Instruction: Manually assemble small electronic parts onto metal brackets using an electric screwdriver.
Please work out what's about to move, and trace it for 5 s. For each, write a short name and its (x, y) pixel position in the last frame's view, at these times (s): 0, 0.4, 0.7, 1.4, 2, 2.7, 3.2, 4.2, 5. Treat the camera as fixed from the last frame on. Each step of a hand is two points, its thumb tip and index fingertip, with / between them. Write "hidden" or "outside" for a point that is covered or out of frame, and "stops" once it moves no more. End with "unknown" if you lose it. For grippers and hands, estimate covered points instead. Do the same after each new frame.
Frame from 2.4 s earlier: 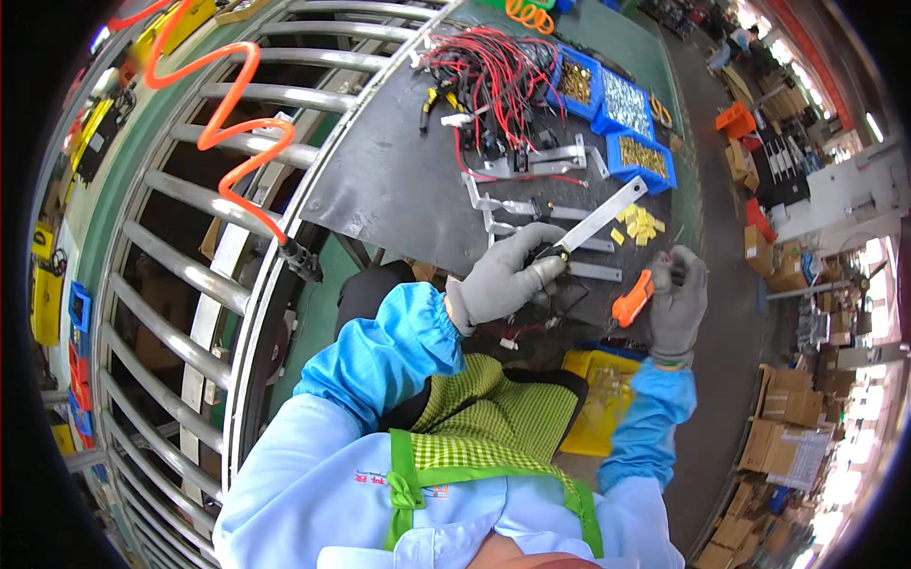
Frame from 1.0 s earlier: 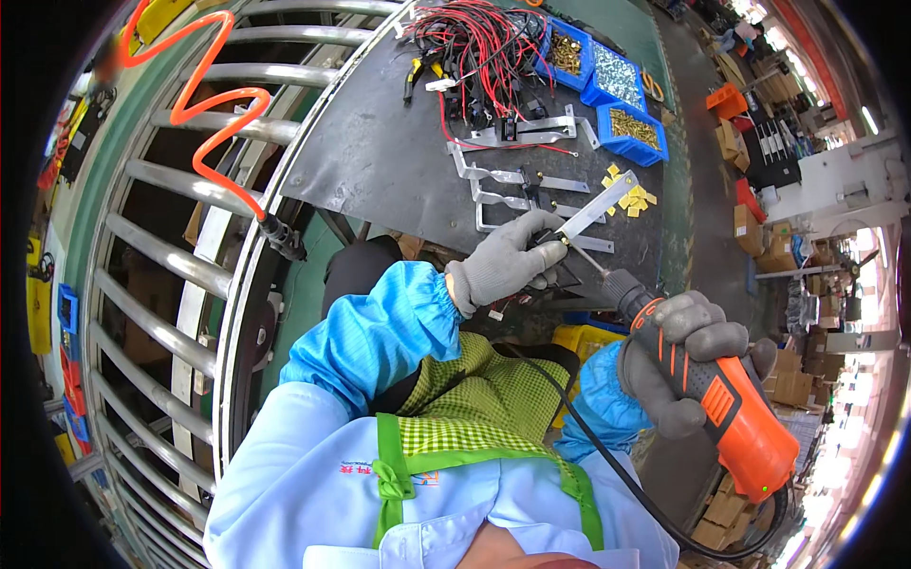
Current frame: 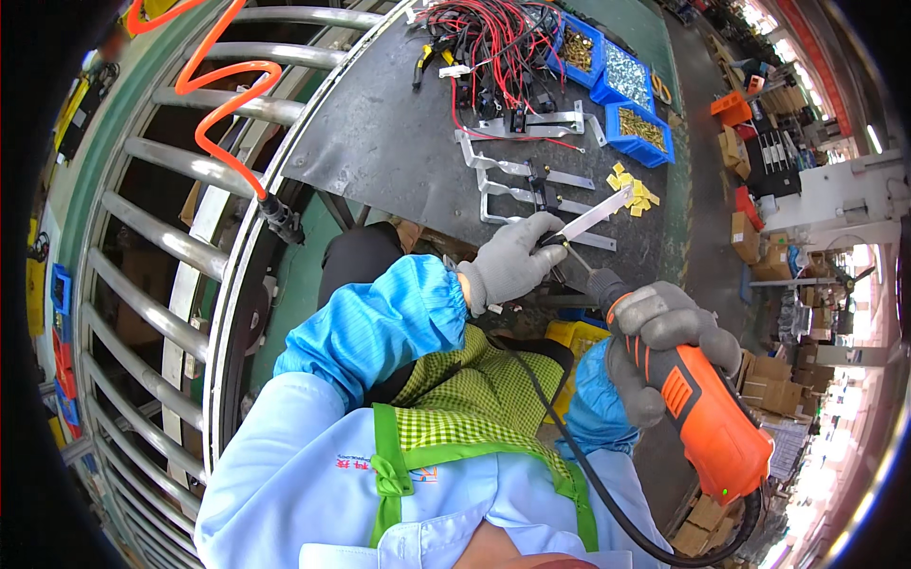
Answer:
orange and black electric screwdriver: (688, 387) (691, 378) (715, 431) (634, 262) stops
bent silver metal bracket: (572, 230) (577, 248) (592, 222) (579, 196) (562, 198) stops
bent silver metal bracket: (538, 119) (538, 119) (538, 119) (538, 119) (573, 111) outside hidden hidden (561, 315)
black switch with red and black wires: (552, 243) (554, 258) (576, 228) (560, 209) (545, 193) stops
black switch with red and black wires: hidden hidden hidden hidden hidden (668, 75) (704, 81) (673, 282) (552, 197)
left hand: (562, 250)/(560, 229) (565, 266)/(563, 247) (582, 236)/(581, 206) (578, 191)/(580, 162) (536, 90)/(528, 69) (586, 161)/(580, 118) (571, 140)/(565, 114) (643, 312)/(665, 263) (545, 160)/(551, 139)
right hand: (643, 432)/(734, 339) (655, 412)/(721, 315) (666, 443)/(702, 385) (627, 190)/(619, 158) (634, 150)/(635, 146) outside/(719, 13) (773, 18)/(778, 24) unknown

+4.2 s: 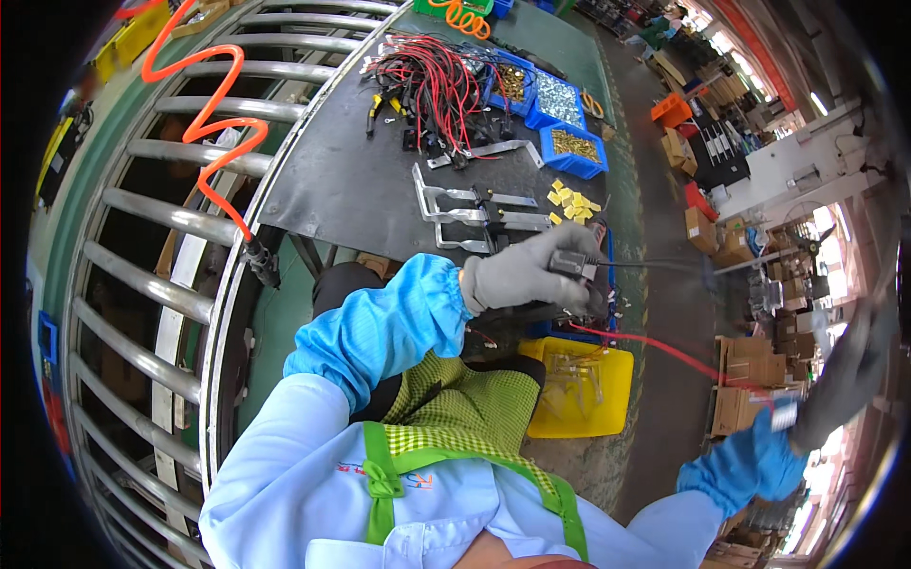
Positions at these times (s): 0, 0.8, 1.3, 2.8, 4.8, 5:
bent silver metal bracket: (861, 327) (518, 319) (499, 310) (506, 318) (522, 231) (531, 239)
black switch with red and black wires: (605, 267) (495, 218) (514, 211) (515, 231) (513, 249) (517, 261)
small yellow pad: hidden hidden hidden hidden (568, 232) (532, 249)
left hand: (585, 299)/(600, 256) (484, 187)/(488, 169) (504, 210)/(522, 192) (504, 209)/(527, 218) (515, 255)/(521, 229) (516, 269)/(523, 247)
right hand: (860, 322)/(866, 298) (531, 350)/(506, 353) (501, 356)/(480, 372) (505, 355)/(492, 376) (574, 232)/(567, 217) (539, 258)/(540, 234)

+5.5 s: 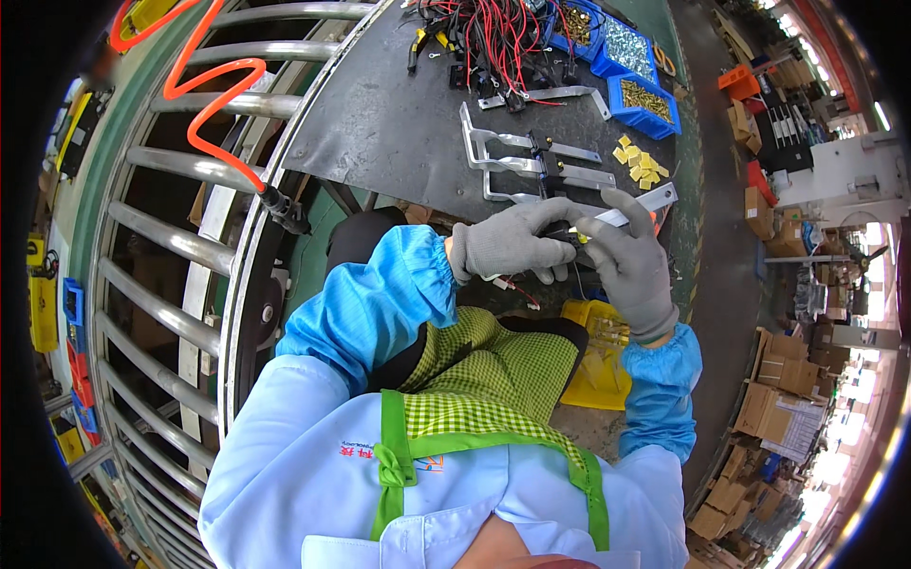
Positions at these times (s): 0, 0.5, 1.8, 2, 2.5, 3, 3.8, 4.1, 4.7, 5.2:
orange and black electric screwdriver: (660, 214) (660, 214) (660, 214) (660, 214) (660, 214) (660, 214) (660, 214) (660, 214) (636, 241) (753, 347)
bent silver metal bracket: (605, 222) (597, 242) (570, 194) (588, 202) (588, 204) (582, 173) (608, 217) (608, 223) (577, 190) (575, 196)
black switch with red and black wires: (565, 238) (568, 246) (554, 214) (568, 218) (570, 217) (565, 194) (579, 232) (579, 236) (566, 206) (565, 211)
small yellow pad: (581, 236) (583, 245) (559, 207) (575, 213) hidden hidden (590, 227) (591, 231) hidden hidden
left hand: (575, 249)/(586, 226) (581, 255)/(589, 242) (557, 217)/(561, 207) (577, 222)/(579, 214) (580, 222)/(583, 212) (571, 199)/(572, 182) (583, 265)/(588, 215) (587, 273)/(594, 217) (572, 206)/(575, 198) (575, 212)/(574, 203)
right hand: (594, 247)/(585, 219) (599, 257)/(590, 232) (657, 103)/(661, 103) (661, 108)/(659, 100) (642, 105)/(642, 104) (642, 159)/(656, 140) (561, 252)/(609, 204) (569, 258)/(606, 209) (651, 229)/(644, 208) (774, 359)/(797, 311)

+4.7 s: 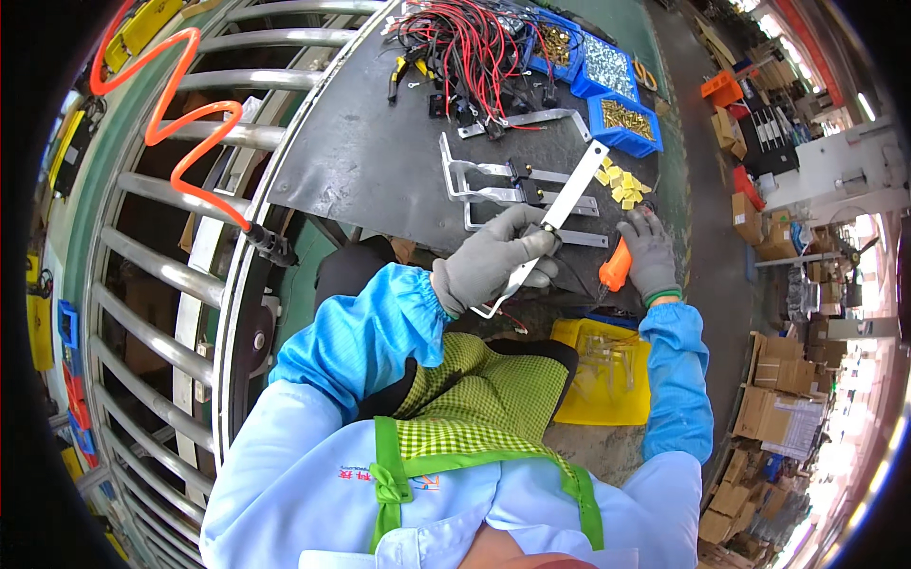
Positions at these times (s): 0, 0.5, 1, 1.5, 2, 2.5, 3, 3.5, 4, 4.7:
orange and black electric screwdriver: (619, 260) (736, 364) (698, 401) (677, 395) (663, 384) (672, 450) (628, 279) (627, 254) stops
bent silver metal bracket: (555, 218) (555, 224) (560, 241) (560, 242) (562, 250) (571, 262) (556, 190) (504, 184) hidden hidden
bent silver metal bracket: (527, 118) (527, 118) (527, 118) (527, 118) (527, 118) (527, 118) (527, 118) (521, 118) (558, 112) (594, 65)
black switch with red and black wires: (545, 235) (545, 239) (547, 252) (546, 255) (548, 264) (559, 270) hidden hidden hidden hidden
left hand: (551, 235)/(554, 225) (554, 240)/(554, 230) (559, 256)/(558, 247) (560, 263)/(559, 252) (560, 271)/(558, 261) (565, 274)/(564, 252) (549, 205)/(556, 172) (554, 218)/(555, 191) (555, 214)/(567, 186) (567, 209)/(575, 175)
right hand: (634, 247)/(626, 226) (758, 375)/(780, 325) (695, 463)/(772, 372) (668, 446)/(770, 353) (659, 444)/(713, 327) (691, 435)/(684, 369) (639, 262)/(622, 247) (594, 139)/(580, 114) (605, 103)/(598, 102) (573, 30)/(575, 28)

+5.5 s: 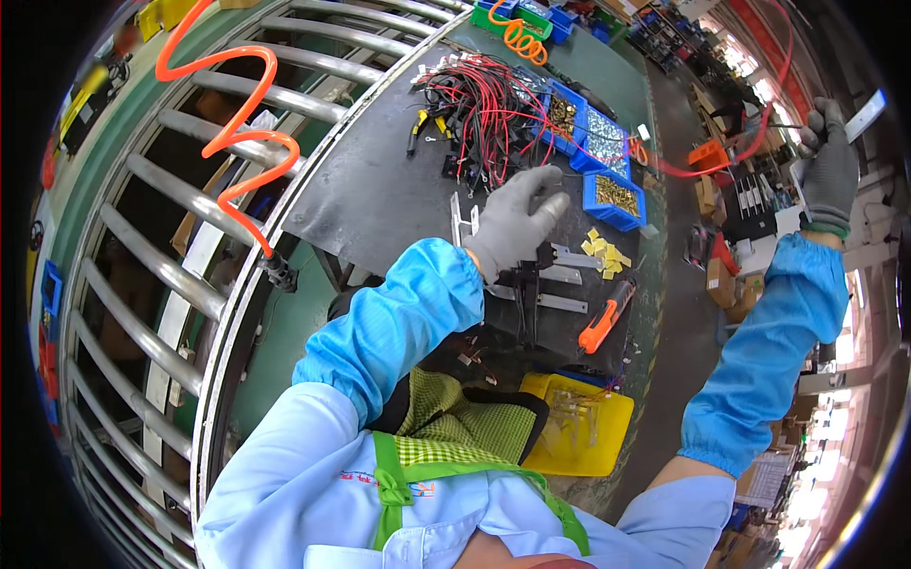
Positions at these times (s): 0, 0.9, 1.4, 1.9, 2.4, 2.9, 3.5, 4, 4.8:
bent silver metal bracket: (840, 139) (776, 456) (689, 461) (555, 358) (559, 360) (553, 357) (565, 320) (566, 299) (547, 273)
black switch with red and black wires: (719, 164) (659, 344) (568, 281) (556, 275) (566, 280) (568, 274) (572, 305) (565, 309) (544, 283)
left hand: (562, 203)/(552, 176) (589, 266)/(586, 242) (580, 285)/(587, 283) (540, 247)/(564, 264) (559, 266)/(575, 276) (552, 261)/(569, 270) (568, 294)/(576, 292) (558, 298)/(572, 299) (544, 273)/(549, 273)
right hand: (828, 105)/(811, 100) (783, 437)/(785, 422) (675, 453)/(669, 444) (542, 381)/(529, 379) (548, 381)/(538, 386) (537, 373)/(527, 380) (551, 346)/(542, 351) (593, 365)/(576, 359) (625, 248)/(624, 238)

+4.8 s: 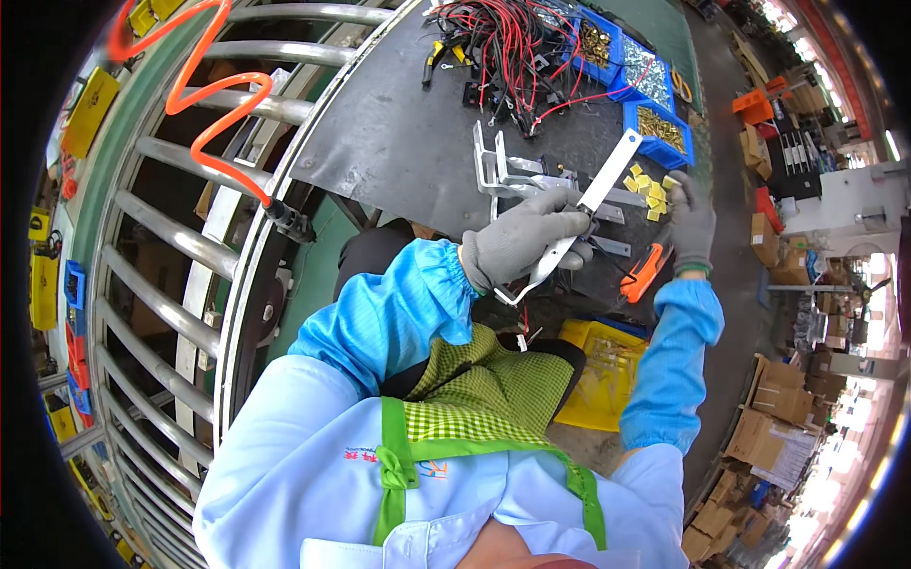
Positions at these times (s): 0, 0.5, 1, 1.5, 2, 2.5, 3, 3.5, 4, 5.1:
orange and black electric screwdriver: (646, 267) (646, 267) (646, 267) (646, 267) (646, 267) (646, 267) (646, 267) (646, 267) (646, 267) (756, 364)
bent silver metal bracket: (587, 206) (614, 235) (624, 252) (617, 268) (619, 266) (609, 247) (613, 238) (605, 223) (629, 237) (600, 228)
black switch with red and black wires: (585, 220) (599, 256) (582, 263) (584, 271) (589, 269) (587, 256) (597, 249) (588, 236) (594, 250) (582, 237)
small yellow pad: (669, 184) (616, 241) (600, 265) (601, 275) (602, 269) (599, 255) (597, 242) (594, 229) hidden (591, 234)
left hand: (584, 208)/(590, 210) (599, 267)/(614, 231) (584, 288)/(602, 263) (590, 287)/(604, 273) (599, 280)/(611, 266) (597, 271)/(605, 253) (601, 259)/(607, 243) (595, 248)/(598, 225) (601, 277)/(609, 235) (592, 249)/(594, 237)
right hand: (675, 188)/(674, 177) (626, 248)/(633, 235) (615, 275)/(609, 248) (613, 284)/(608, 263) (615, 282)/(611, 257) (682, 144)/(685, 130) (674, 123)/(673, 112) (609, 260)/(623, 225) (590, 270)/(616, 238) (746, 333)/(760, 312)

